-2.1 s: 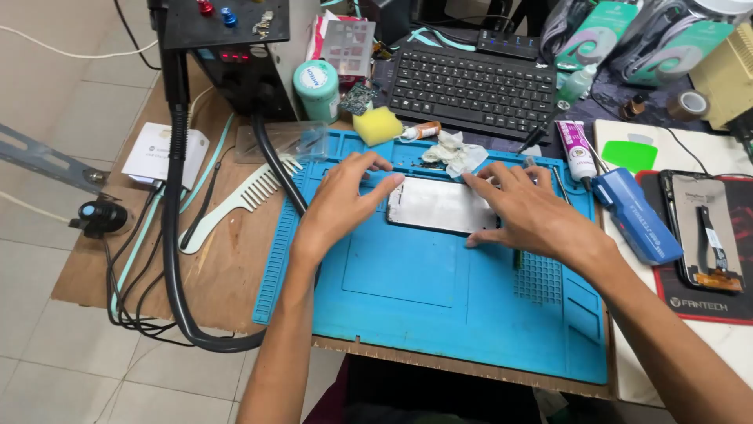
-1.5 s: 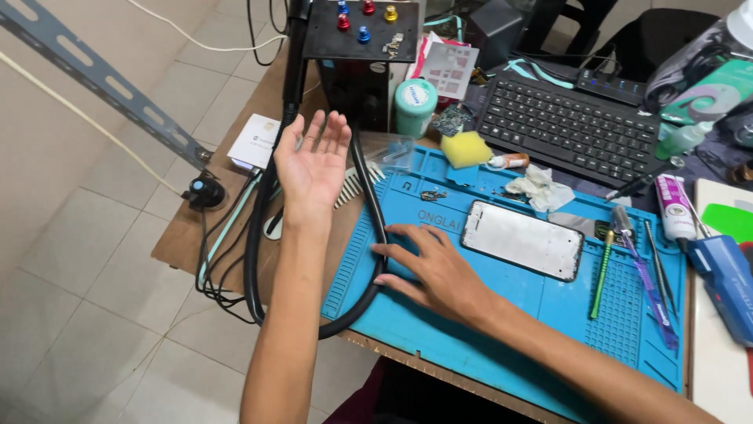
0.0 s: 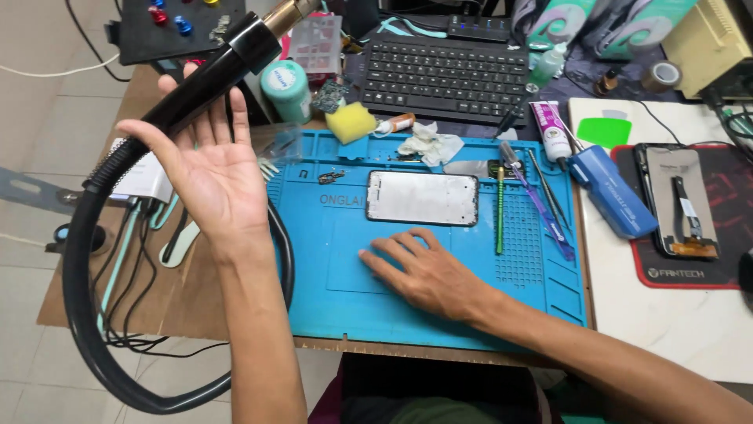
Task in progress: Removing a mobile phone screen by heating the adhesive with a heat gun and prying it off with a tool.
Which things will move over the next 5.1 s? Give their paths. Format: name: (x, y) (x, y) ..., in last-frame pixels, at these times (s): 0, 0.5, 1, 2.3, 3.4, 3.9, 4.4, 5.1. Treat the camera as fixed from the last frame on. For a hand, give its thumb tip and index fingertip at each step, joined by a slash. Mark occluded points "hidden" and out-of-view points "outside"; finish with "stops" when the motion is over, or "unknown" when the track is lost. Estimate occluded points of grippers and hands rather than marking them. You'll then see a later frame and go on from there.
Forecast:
black hot air gun with hose: (214, 78) (339, 105) (443, 103) (431, 133) (434, 138) (424, 128) (430, 138) (432, 138)
phone body with silver plate: (422, 198) (429, 192) (434, 184) (470, 156) stops
left hand: (128, 137)/(169, 79) (310, 111)/(294, 103) (427, 103)/(422, 88) (457, 103)/(439, 139) (462, 113)/(443, 147) (446, 99)/(430, 133) (457, 113)/(441, 152) (456, 111)/(442, 152)
right hand: (384, 271)/(363, 252) (452, 216)/(440, 217) (458, 210)/(444, 209) (402, 289)/(418, 284) (400, 287)/(417, 283) (400, 291)/(421, 286) (518, 166)/(522, 175) (569, 135)/(582, 124)

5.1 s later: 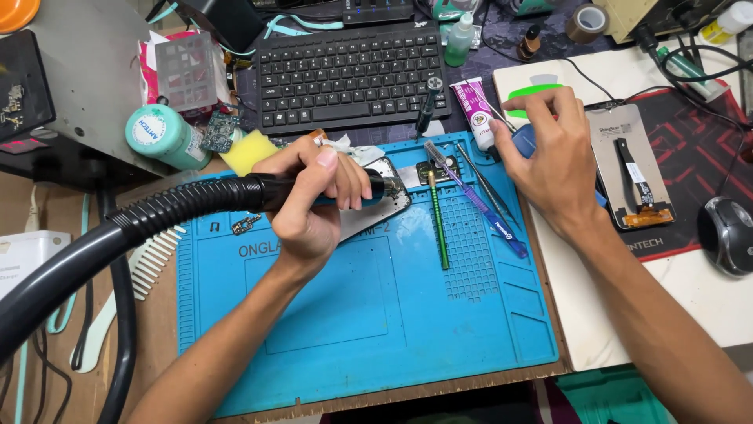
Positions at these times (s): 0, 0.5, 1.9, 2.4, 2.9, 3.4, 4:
black hot air gun with hose: (313, 190) (328, 200) (322, 181) (321, 182) (347, 148) (385, 148) (376, 143)
left hand: (332, 152)/(332, 200) (354, 166)/(343, 213) (349, 147)/(341, 197) (362, 143)/(352, 205) (397, 94)/(361, 153) (437, 105)/(392, 167) (422, 103)/(386, 164)

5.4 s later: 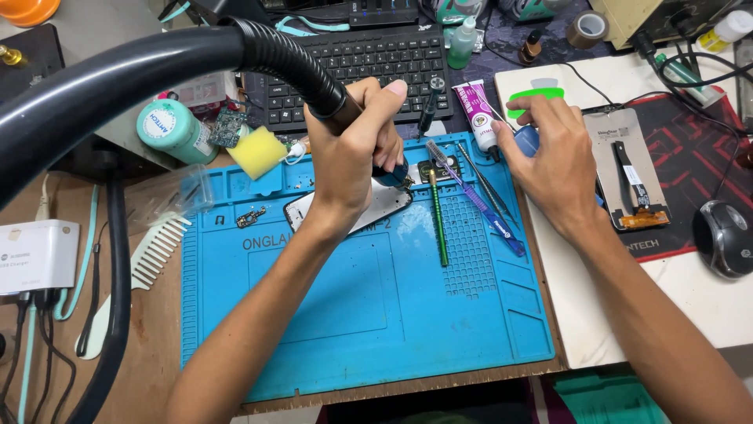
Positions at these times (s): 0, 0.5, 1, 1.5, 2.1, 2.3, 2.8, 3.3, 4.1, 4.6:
black hot air gun with hose: (358, 135) (351, 134) (327, 149) (334, 153) (334, 162) (334, 161) (328, 162) (316, 159) stops
left hand: (402, 88)/(374, 145) (393, 85)/(382, 151) (361, 94)/(351, 158) (365, 107)/(355, 170) (368, 115)/(358, 176) (368, 115)/(356, 176) (356, 116)/(346, 175) (340, 113)/(337, 171) stops

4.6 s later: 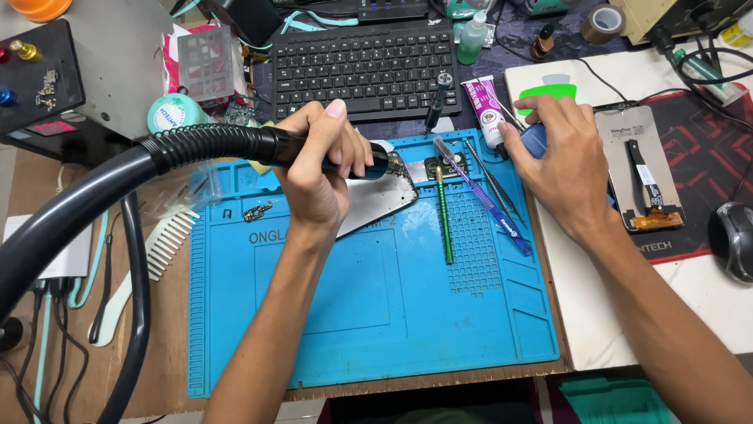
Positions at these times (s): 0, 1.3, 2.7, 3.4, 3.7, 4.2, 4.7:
black hot air gun with hose: (318, 152) (333, 158) (324, 155) (324, 154) (325, 157) (319, 154) (315, 154)
left hand: (341, 106)/(339, 163) (365, 113)/(352, 171) (351, 108)/(340, 166) (350, 109)/(341, 166) (349, 110)/(341, 167) (344, 109)/(337, 163) (338, 108)/(334, 164)

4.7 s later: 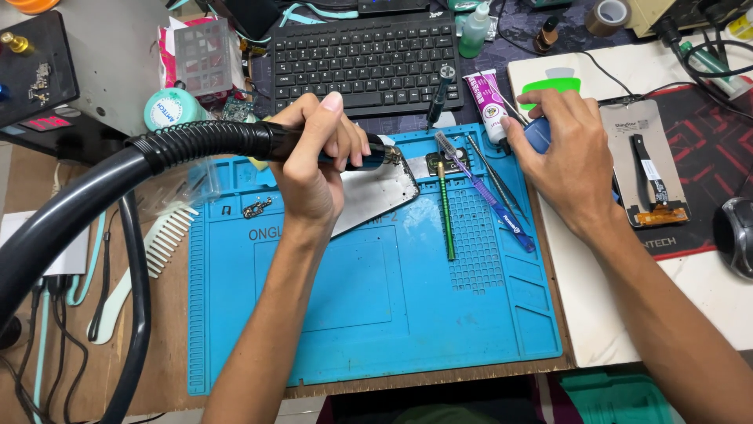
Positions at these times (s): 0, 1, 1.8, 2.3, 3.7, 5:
black hot air gun with hose: (314, 146) (315, 146) (327, 150) (293, 158) outside outside
left hand: (337, 98)/(334, 156) (338, 99)/(337, 156) (354, 104)/(345, 162) (224, 124)/(304, 122) outside outside/(49, 171)
right hand: (508, 123)/(519, 104) (510, 123)/(521, 103) (509, 123)/(520, 102) (519, 110)/(517, 109) (157, 315)/(189, 286) (164, 301)/(185, 283)

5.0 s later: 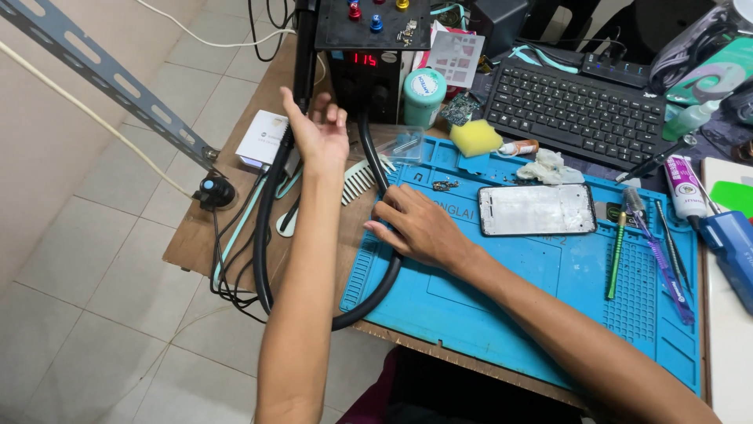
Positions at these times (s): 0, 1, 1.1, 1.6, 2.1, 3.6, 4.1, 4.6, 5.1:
black hot air gun with hose: (305, 53) (314, 69) stops
phone body with silver plate: (537, 210) (530, 206) (528, 207) (528, 209) (534, 217) (575, 157) (527, 130) (535, 126) (534, 129)
blue electric glue remover tool: (734, 253) (734, 253) (734, 253) (734, 253) (734, 253) outside (668, 250) (655, 249) (654, 249)
left hand: (281, 85)/(312, 96) (497, 240)/(490, 182) (491, 244)/(490, 179) (494, 229)/(493, 184) (512, 232)/(505, 191) (627, 154)/(618, 131) (571, 132)/(569, 101) (587, 129)/(587, 101) (586, 131)/(587, 104)
right hand: (369, 226)/(380, 220) (518, 245)/(526, 245) (543, 243)/(550, 240) (577, 249)/(582, 241) (664, 214)/(676, 197) (715, 217)/outside (635, 263)/(650, 217) (624, 268)/(642, 221) (623, 268)/(641, 220)

